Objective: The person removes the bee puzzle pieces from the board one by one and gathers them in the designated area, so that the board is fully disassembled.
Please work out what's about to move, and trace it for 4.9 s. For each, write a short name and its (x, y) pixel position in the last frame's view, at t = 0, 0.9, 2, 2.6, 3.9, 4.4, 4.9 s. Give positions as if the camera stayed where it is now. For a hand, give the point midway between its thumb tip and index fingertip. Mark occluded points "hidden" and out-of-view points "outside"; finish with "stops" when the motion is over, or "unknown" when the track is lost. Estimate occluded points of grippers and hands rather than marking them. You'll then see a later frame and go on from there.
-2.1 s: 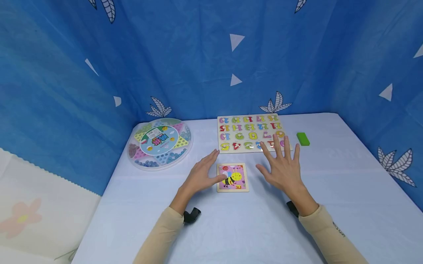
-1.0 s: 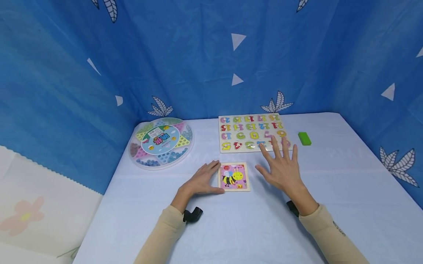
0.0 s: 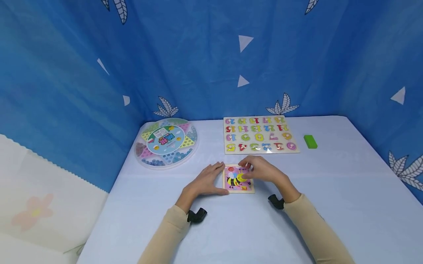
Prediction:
pink corner puzzle piece with red flower: (230, 170) (231, 170) (231, 169) (231, 169) (239, 168) (249, 168) (256, 169)
right hand: (240, 172) (228, 173) (228, 173) (229, 172) (238, 171) (248, 172) (257, 171)

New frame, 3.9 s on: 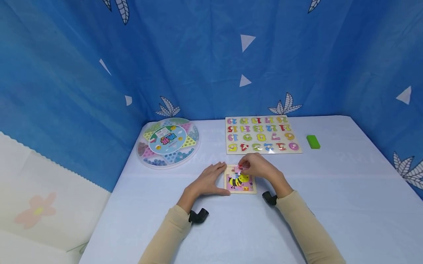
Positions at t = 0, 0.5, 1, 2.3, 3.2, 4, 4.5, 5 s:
pink corner puzzle piece with red flower: (241, 168) (251, 169) (258, 169) (262, 170) (260, 170) hidden hidden hidden
right hand: (239, 171) (250, 172) (259, 172) (263, 171) (254, 170) (239, 172) stops

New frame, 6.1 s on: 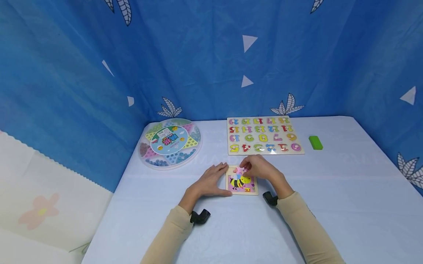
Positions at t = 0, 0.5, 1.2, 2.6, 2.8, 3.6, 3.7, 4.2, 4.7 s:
pink edge puzzle piece with blue wing: (241, 170) (241, 170) (241, 171) (247, 170) (248, 170) (258, 170) (259, 170) (266, 170) (273, 169)
right hand: (241, 173) (241, 174) (241, 174) (249, 173) (251, 173) (261, 172) (262, 172) (268, 172) (276, 172)

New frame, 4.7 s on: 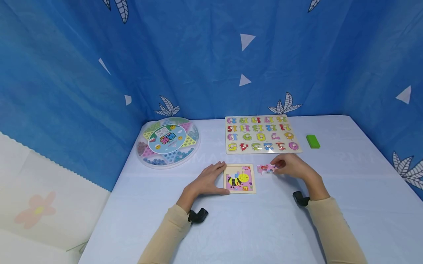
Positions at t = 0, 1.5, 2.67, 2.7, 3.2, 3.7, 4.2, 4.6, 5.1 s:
right hand: (273, 170) (274, 171) (269, 170) (268, 170) (257, 171) (248, 172) stops

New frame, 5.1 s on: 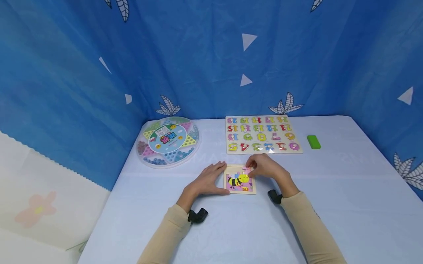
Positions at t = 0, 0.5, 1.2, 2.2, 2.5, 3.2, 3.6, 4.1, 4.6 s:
pink corner puzzle piece with bee antennae: (248, 171) (248, 171) (248, 170) (254, 171) (258, 170) (266, 170) (274, 170) (281, 170) (284, 171)
right hand: (247, 173) (247, 173) (247, 172) (255, 173) (259, 172) (268, 171) (276, 171) (283, 171) (286, 172)

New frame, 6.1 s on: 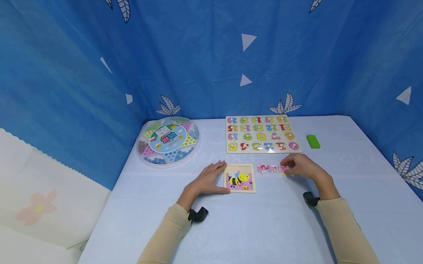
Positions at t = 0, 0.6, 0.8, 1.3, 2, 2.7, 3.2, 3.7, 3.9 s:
right hand: (283, 171) (273, 169) (270, 170) (256, 172) (235, 175) (230, 180) stops

